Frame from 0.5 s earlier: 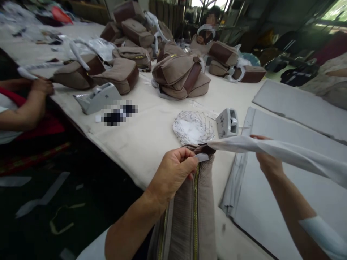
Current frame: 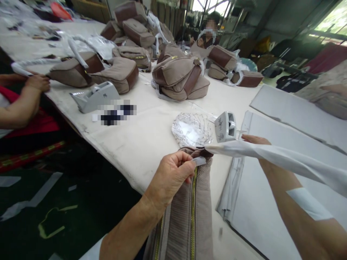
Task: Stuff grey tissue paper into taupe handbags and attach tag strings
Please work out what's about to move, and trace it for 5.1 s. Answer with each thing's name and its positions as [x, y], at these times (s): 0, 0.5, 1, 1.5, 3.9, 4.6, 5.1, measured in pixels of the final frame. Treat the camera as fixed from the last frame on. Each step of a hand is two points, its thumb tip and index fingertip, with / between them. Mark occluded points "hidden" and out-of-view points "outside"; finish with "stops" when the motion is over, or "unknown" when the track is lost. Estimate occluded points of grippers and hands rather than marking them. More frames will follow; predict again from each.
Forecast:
taupe handbag with gold zippers: [185, 211] [185, 206] [187, 205] [183, 201] [181, 193] [198, 189] [190, 191]
small white paper wrap: [199, 162] [198, 163] [192, 168] [193, 167] hidden [206, 155] [206, 155]
left hand: [199, 162]/[195, 167] [198, 165]/[194, 170] [196, 167]/[195, 172] [193, 167]/[194, 174] [193, 181]/[195, 189] unknown

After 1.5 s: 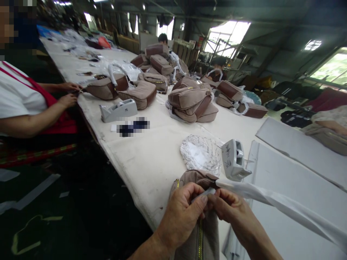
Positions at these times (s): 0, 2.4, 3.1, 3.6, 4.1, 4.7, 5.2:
taupe handbag with gold zippers: [196, 230] [191, 221] [207, 219] [201, 220] [198, 199] [194, 209] [226, 243]
small white paper wrap: [207, 194] hidden [217, 183] [217, 183] [217, 183] [217, 183] hidden
small white paper wrap: hidden hidden hidden hidden hidden [223, 183] [279, 213]
left hand: [208, 194]/[207, 201] [206, 209]/[206, 218] unknown
right hand: [209, 194]/[214, 206] [219, 216]/[221, 196] [212, 182]/[206, 171] unknown

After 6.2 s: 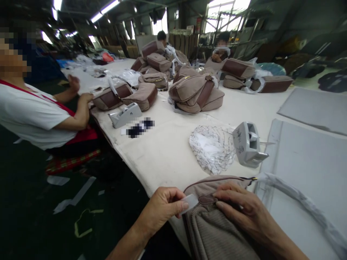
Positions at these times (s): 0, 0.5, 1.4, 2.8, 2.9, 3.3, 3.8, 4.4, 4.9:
taupe handbag with gold zippers: [220, 230] [224, 232] [214, 236] [211, 238] [210, 236] [205, 234] [203, 229] [196, 226] [193, 231]
small white paper wrap: [189, 203] [193, 204] [195, 194] [189, 190] [188, 189] [186, 189] [184, 188] [187, 193] [188, 197]
left hand: [190, 204]/[188, 207] [194, 207]/[192, 210] [199, 184]/[197, 192] [188, 192]/[187, 194] [188, 190]/[188, 195] [188, 192]/[188, 191] [189, 191]/[188, 190] [185, 191]/[186, 192] [190, 196]/[185, 198]
right hand: [218, 203]/[212, 200] [218, 202]/[213, 201] [207, 194]/[206, 202] [195, 197]/[192, 197] [195, 196]/[195, 198] [190, 193]/[188, 198] [189, 191]/[189, 196] [192, 204]/[191, 205] [193, 206]/[190, 205]

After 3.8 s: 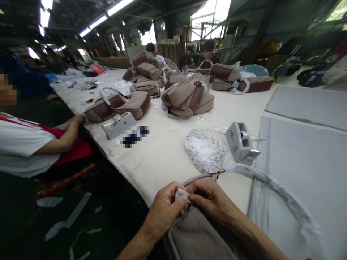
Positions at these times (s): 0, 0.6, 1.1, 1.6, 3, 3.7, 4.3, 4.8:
taupe handbag with gold zippers: [203, 235] [197, 233] [194, 239] [208, 212] [200, 213] [194, 236] [190, 239] [201, 246]
small white paper wrap: [182, 195] [185, 199] [186, 203] [189, 201] [188, 198] [184, 199] [181, 202] [191, 203]
left hand: [187, 197]/[186, 196] [183, 198]/[184, 198] [188, 202]/[184, 205] [191, 197]/[183, 205] [189, 192]/[183, 201] [186, 199]/[186, 203] [184, 200]/[186, 209] [183, 207]/[189, 213]
right hand: [187, 197]/[188, 202] [191, 210]/[190, 212] [192, 213]/[189, 212] [252, 154]/[248, 153] [250, 158]/[253, 165] [185, 195]/[195, 210] [182, 199]/[191, 213] [194, 205]/[195, 220]

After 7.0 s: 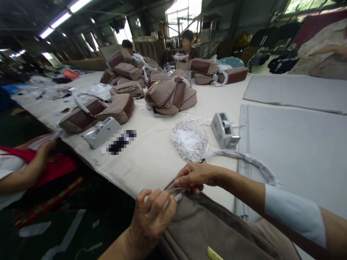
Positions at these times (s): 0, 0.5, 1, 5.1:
taupe handbag with gold zippers: [217, 231] [215, 231] [211, 229] [173, 72]
left hand: [167, 201]/[175, 201] [169, 197]/[172, 201] [170, 192]/[167, 201] [210, 170]/[208, 160]
right hand: [176, 185]/[180, 191] [174, 188]/[176, 191] [175, 200]/[173, 202] unknown

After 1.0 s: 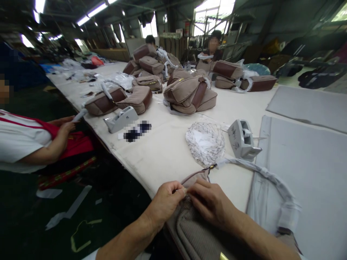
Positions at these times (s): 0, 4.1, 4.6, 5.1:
taupe handbag with gold zippers: [211, 235] [198, 71] stops
bundle of white paper pieces: [205, 143] [205, 143] [209, 123] [204, 124]
left hand: [187, 188]/[182, 196] [222, 176]/[221, 166] [217, 144]/[212, 140] outside/[282, 241]

